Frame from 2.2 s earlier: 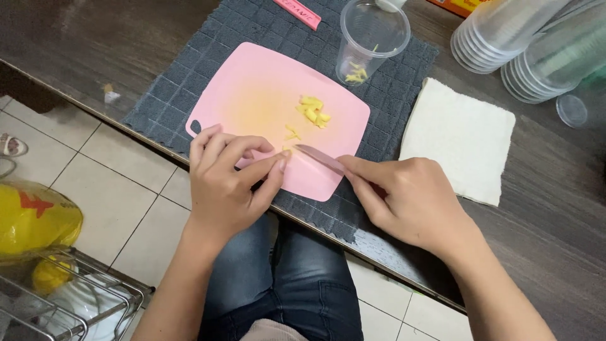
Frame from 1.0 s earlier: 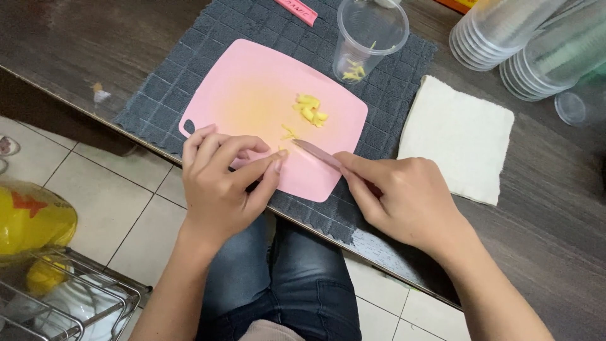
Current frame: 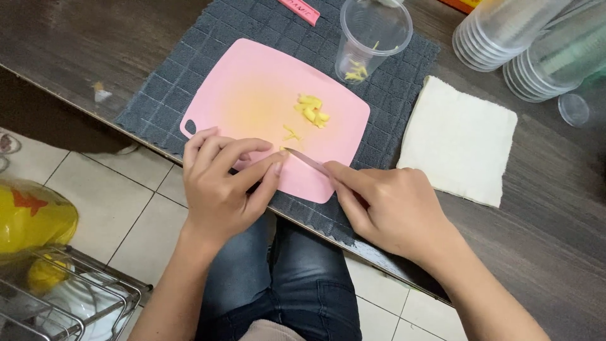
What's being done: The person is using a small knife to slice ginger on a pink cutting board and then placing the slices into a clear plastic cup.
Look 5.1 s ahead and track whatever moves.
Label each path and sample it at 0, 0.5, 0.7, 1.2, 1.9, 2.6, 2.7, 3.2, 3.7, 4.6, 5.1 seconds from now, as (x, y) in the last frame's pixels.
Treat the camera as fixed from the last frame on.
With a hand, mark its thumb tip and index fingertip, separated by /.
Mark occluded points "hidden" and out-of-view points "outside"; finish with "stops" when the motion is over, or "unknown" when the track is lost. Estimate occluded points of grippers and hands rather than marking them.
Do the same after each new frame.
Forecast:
right hand: (339, 185)/(322, 168) (339, 184)/(322, 166) (335, 185)/(320, 165) (336, 182)/(318, 160) (344, 186)/(326, 170) (346, 181)/(329, 162) (344, 183)/(326, 164) (345, 181)/(326, 165) (349, 176)/(334, 161) (335, 184)/(319, 163) (331, 186)/(318, 163)

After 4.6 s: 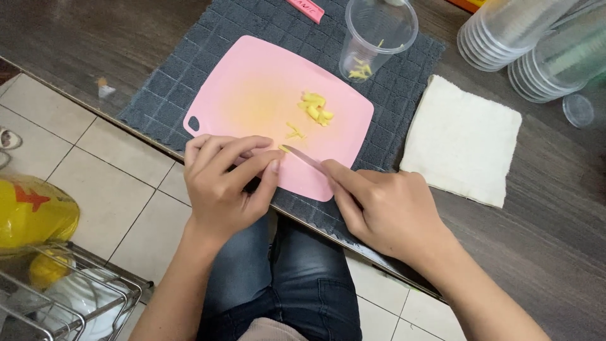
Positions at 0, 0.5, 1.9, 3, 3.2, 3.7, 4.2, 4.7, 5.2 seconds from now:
right hand: (338, 184)/(322, 163) (334, 186)/(321, 163) (350, 183)/(329, 167) (343, 182)/(327, 166) (348, 178)/(333, 165) (327, 186)/(315, 166) (333, 193)/(320, 170) (344, 186)/(326, 170) (345, 181)/(329, 164)

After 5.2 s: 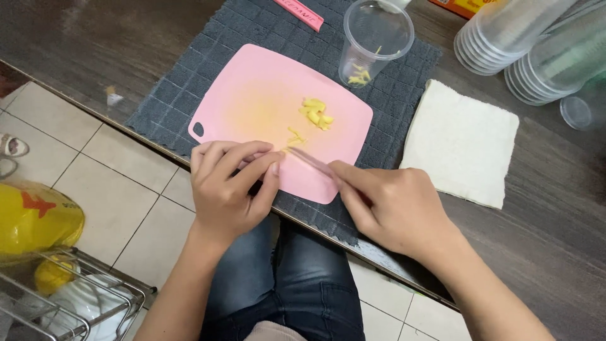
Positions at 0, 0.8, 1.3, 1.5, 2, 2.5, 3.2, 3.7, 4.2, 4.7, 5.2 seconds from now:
small knife with pink handle: (323, 168) (331, 156) (330, 164) (332, 164) (334, 165) (334, 166) (335, 167) (356, 154) (377, 124) (374, 103) (373, 83)
thin yellow ginger strips: (286, 151) (296, 137) (294, 144) (294, 144) (294, 145) (296, 145) (299, 149) (321, 138) (344, 106) (338, 86) (341, 70)
left hand: (273, 158)/(280, 160) (281, 160)/(282, 140) (283, 158)/(291, 154) (283, 159)/(294, 152) (279, 156)/(288, 148) (276, 155)/(284, 139) (284, 156)/(291, 143) (308, 137)/(307, 113) (336, 93)/(329, 68) (313, 61)/(314, 49) (306, 46)/(304, 47)
right hand: (345, 183)/(329, 168) (341, 171)/(339, 153) (335, 181)/(336, 157) (339, 178)/(336, 158) (343, 175)/(329, 157) (343, 174)/(329, 158) (344, 172)/(329, 160) (366, 161)/(354, 148) (389, 129)/(378, 117) (386, 106)/(377, 98) (381, 86)/(375, 83)

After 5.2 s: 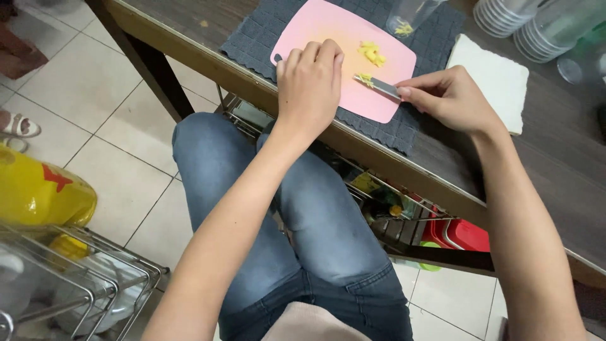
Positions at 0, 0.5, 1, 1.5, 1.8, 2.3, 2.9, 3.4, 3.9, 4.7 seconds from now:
small knife with pink handle: (394, 91) (435, 76) (477, 37) (447, 66) (437, 70) (415, 82) (375, 134) (363, 145) (361, 148) (357, 151)
thin yellow ginger strips: (365, 80) (412, 46) (443, 11) (379, 77) stops
yellow ginger slice: hidden hidden hidden hidden hidden hidden (341, 115) (330, 138) (327, 140) (325, 140)
left hand: (339, 59)/(336, 60) (346, 81)/(347, 71) (361, 77)/(366, 52) (389, 66)/(398, 33) (386, 67)/(392, 35) (352, 48)/(361, 35) (335, 112)/(335, 110) (324, 135)/(324, 134) (319, 136)/(318, 133) (312, 135)/(320, 133)
right hand: (401, 93)/(395, 91) (446, 78)/(435, 73) (487, 45)/(485, 36) (454, 73)/(447, 86) (442, 76)/(438, 61) (428, 105)/(422, 90) (388, 146)/(382, 134) (375, 154)/(366, 143) (372, 157)/(363, 146) (366, 159)/(355, 148)

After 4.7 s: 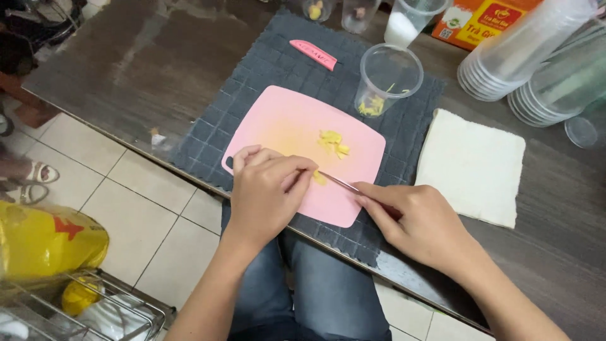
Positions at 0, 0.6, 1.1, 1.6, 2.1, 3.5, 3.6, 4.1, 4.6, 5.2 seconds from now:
small knife with pink handle: (352, 189) (341, 183) (357, 173) (348, 183) (357, 183) (332, 179) (329, 179) (328, 180) (350, 189) (340, 184)
yellow ginger slice: (319, 177) (319, 177) (318, 175) (319, 173) (322, 165) (314, 167) stops
left hand: (305, 172)/(313, 171) (318, 186)/(317, 175) (316, 185)/(317, 173) (312, 181)/(314, 168) (300, 183)/(315, 167) (301, 185)/(314, 172) stops
right hand: (363, 199)/(351, 185) (366, 213)/(344, 183) (376, 194)/(358, 168) (367, 204)/(349, 177) (381, 205)/(356, 183) (354, 207)/(336, 179) (351, 212)/(333, 181) (351, 216)/(331, 183) (371, 218)/(350, 188) (359, 210)/(341, 180)

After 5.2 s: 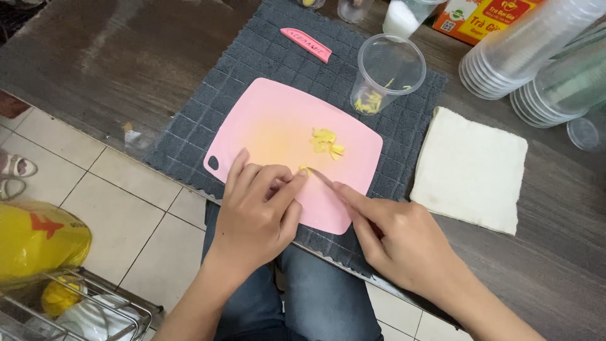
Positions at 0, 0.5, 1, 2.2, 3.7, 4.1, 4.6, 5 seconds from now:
right hand: (354, 216)/(335, 184) (347, 214)/(329, 181) (357, 227)/(333, 192) (358, 211)/(337, 183) (367, 217)/(352, 191) (360, 210)/(345, 183) (359, 208)/(346, 183) (354, 209)/(342, 182)

